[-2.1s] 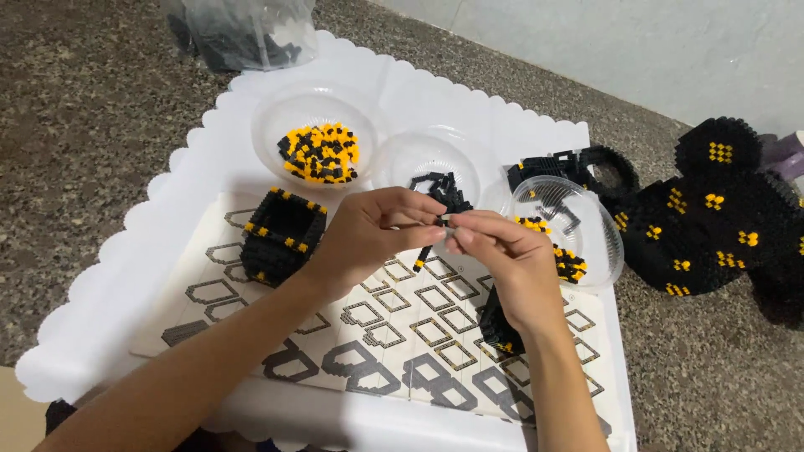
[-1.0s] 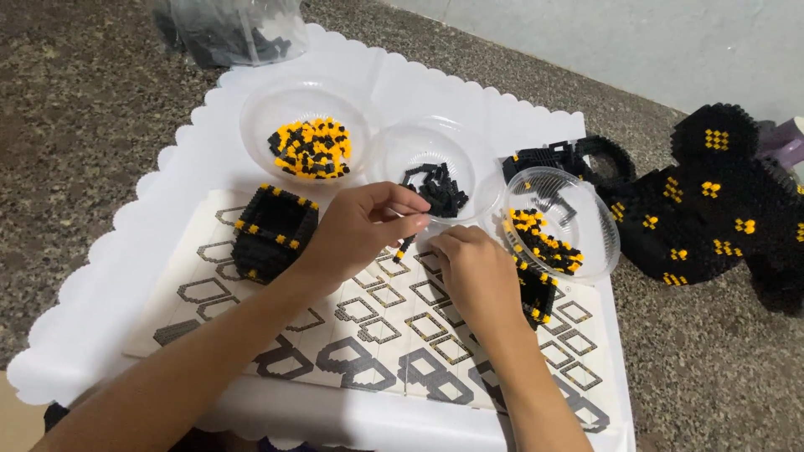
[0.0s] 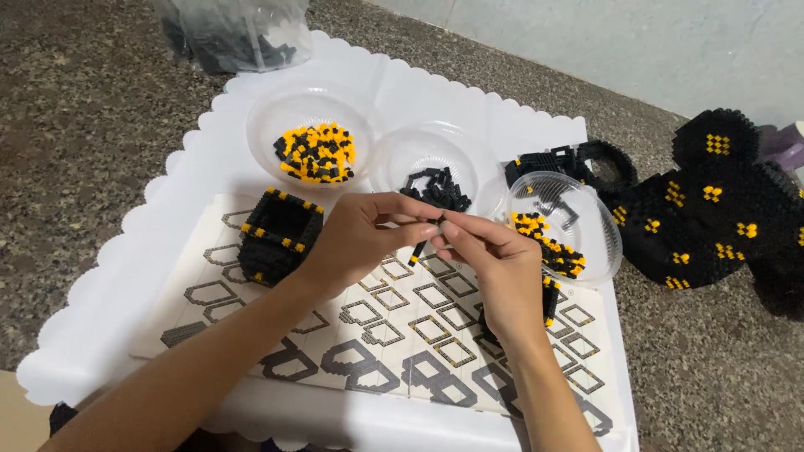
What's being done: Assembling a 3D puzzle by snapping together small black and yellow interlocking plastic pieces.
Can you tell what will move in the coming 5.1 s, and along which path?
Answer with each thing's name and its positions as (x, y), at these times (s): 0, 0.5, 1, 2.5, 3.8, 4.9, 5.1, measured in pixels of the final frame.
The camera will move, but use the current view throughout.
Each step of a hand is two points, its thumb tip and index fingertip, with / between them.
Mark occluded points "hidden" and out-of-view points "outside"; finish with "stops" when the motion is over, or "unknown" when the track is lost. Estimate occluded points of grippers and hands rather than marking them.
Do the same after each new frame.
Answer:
black and yellow block strip: (421, 245) (419, 244) (414, 245) (412, 248) (413, 255) (273, 165) (205, 161)
left hand: (433, 230)/(441, 213) (427, 224)/(436, 209) (430, 224)/(437, 209) (425, 227)/(430, 211) (437, 234)/(440, 226) (249, 149)/(254, 129) (167, 139)/(160, 121)
right hand: (444, 229)/(443, 216) (451, 230)/(452, 206) (446, 237)/(451, 206) (443, 239)/(448, 206) (437, 241)/(444, 208) (445, 228)/(442, 209) (461, 220)/(452, 209)

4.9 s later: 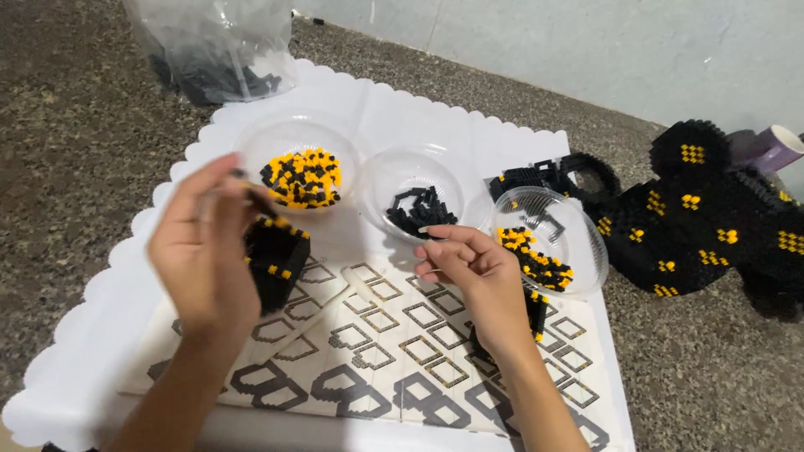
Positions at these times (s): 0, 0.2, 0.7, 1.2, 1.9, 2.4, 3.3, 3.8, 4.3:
black and yellow block strip: (255, 197) (190, 195) (369, 256) (400, 290) (401, 295) (400, 294) stops
small white plastic hammer: (324, 314) (324, 314) (324, 314) (324, 314) (367, 293) (375, 280) (373, 291) (368, 287) (360, 286)
left hand: (230, 183)/(235, 163) (150, 176)/(143, 159) (354, 249)/(353, 228) (345, 313)/(352, 286) (350, 302)/(366, 284) (353, 297)/(363, 283) (347, 301)/(361, 295) (355, 292)/(363, 294) (350, 297)/(362, 285)
right hand: (429, 249)/(426, 230) (444, 241)/(435, 230) (395, 300)/(387, 260) (426, 296)/(421, 286) (416, 296)/(407, 288) stops

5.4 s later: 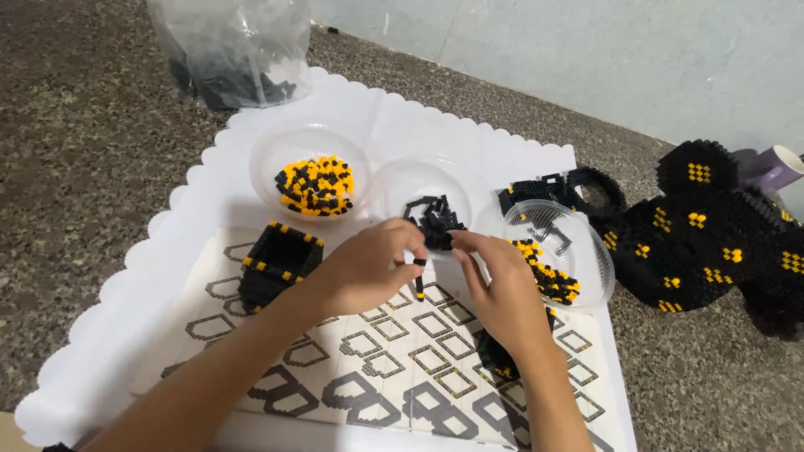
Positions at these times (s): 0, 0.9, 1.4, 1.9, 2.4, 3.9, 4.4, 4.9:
black and yellow block strip: (418, 279) (422, 293) (423, 269) (427, 284) stops
clear plastic bowl of black pieces: (423, 205) (454, 215) (431, 201) stops
small black block piece: hidden hidden (457, 251) (468, 252) (467, 263) (453, 255) stops
left hand: (420, 268)/(421, 262) (419, 286)/(417, 278) (419, 253)/(423, 242) (429, 264)/(434, 254) (436, 267)/(438, 258) (434, 265)/(443, 252) stops
right hand: (459, 254)/(451, 235) (448, 268)/(436, 240) (459, 259)/(464, 223) (474, 248)/(480, 223) (472, 254)/(471, 238) (464, 255)/(467, 243) (460, 259)/(463, 246) (462, 260)/(463, 248)

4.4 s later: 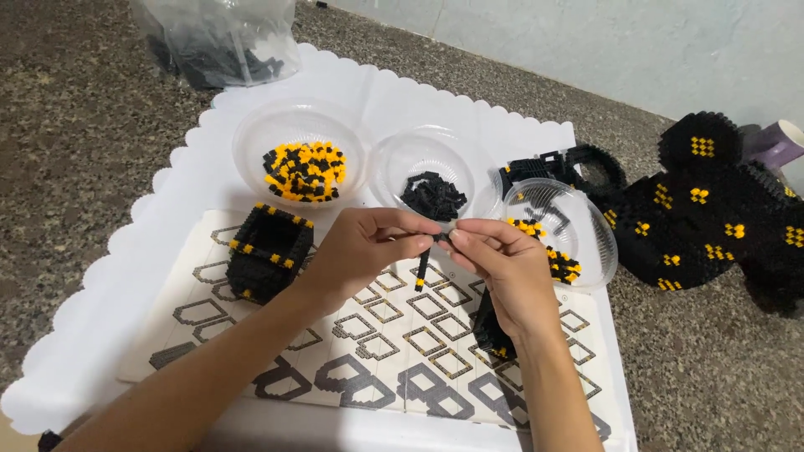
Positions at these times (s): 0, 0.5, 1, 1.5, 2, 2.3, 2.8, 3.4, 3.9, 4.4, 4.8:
black and yellow block strip: (423, 264) (423, 265) (422, 269) (423, 270) (425, 265) (423, 266) (420, 267) (422, 269) (423, 273) (437, 283) (426, 290)
left hand: (426, 243)/(436, 229) (429, 241)/(438, 225) (428, 241)/(437, 229) (430, 244)/(438, 228) (429, 243)/(437, 229) (425, 241)/(434, 228) (424, 242)/(433, 229) (423, 248)/(431, 235) (424, 254)/(432, 242) (424, 268)/(429, 255) (420, 278)/(416, 256)
right hand: (454, 238)/(458, 225) (456, 239)/(457, 227) (461, 238)/(458, 228) (464, 243)/(462, 230) (465, 239)/(464, 227) (461, 241)/(461, 228) (461, 243)/(462, 232) (462, 249)/(464, 229) (461, 253)/(463, 227) (452, 250)/(456, 225) (421, 265)/(426, 232)

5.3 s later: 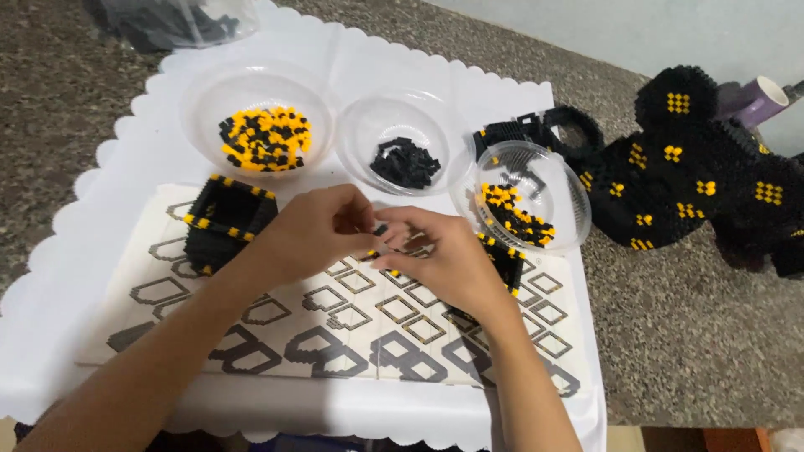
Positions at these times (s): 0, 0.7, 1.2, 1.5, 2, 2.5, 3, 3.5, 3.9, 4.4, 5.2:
black and yellow block strip: (379, 252) (375, 250) (362, 248) stops
small white plastic hammer: hidden hidden (331, 230) (348, 216) (346, 233) (354, 231) (353, 230) (359, 229) (355, 228) (357, 233) (359, 245)
left hand: (377, 248)/(372, 234) (361, 247)/(361, 233) (299, 266)/(324, 225) (335, 228)/(352, 213) (336, 253)/(335, 257) (339, 243)/(336, 249) (339, 249)/(339, 249) (343, 243)/(342, 244) (331, 244)/(341, 244) (349, 243)/(347, 251) (345, 253)/(348, 256)
right hand: (376, 268)/(371, 216) (393, 261)/(379, 217) (386, 256)/(364, 208) (390, 256)/(367, 213) (392, 258)/(369, 216) (390, 261)/(369, 218) (388, 264)/(369, 220) (395, 261)/(371, 219) stops

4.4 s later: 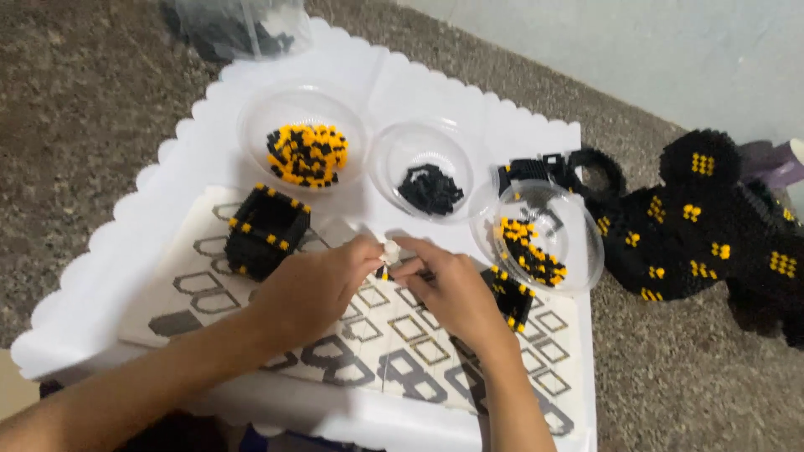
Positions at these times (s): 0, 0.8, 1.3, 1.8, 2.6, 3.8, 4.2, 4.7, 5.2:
black and yellow block strip: (383, 272) (384, 270) (387, 274) (387, 270) (407, 220) (388, 187) (391, 193) (402, 206) (405, 212)
small white plastic hammer: (381, 254) (381, 263) (393, 248) (358, 255) stops
clear plastic bowl of black pieces: (425, 168) (425, 168) (425, 168) (425, 168) (425, 168) (425, 168) (439, 173) (447, 181) (431, 175)
left hand: (373, 262)/(369, 268) (368, 271)/(369, 272) (388, 254)/(390, 256) (355, 267)/(365, 251) (399, 228)/(401, 194) (377, 193)/(369, 159) (383, 196)/(375, 165) (393, 209)/(385, 176) (394, 214)/(388, 182)
right hand: (410, 282)/(394, 242) (412, 285)/(395, 241) (410, 283)/(396, 246) (404, 283)/(390, 245) (440, 239)/(450, 207) (440, 239)/(438, 222) (416, 250)/(422, 230) (418, 248)/(423, 230) (430, 248)/(429, 228)

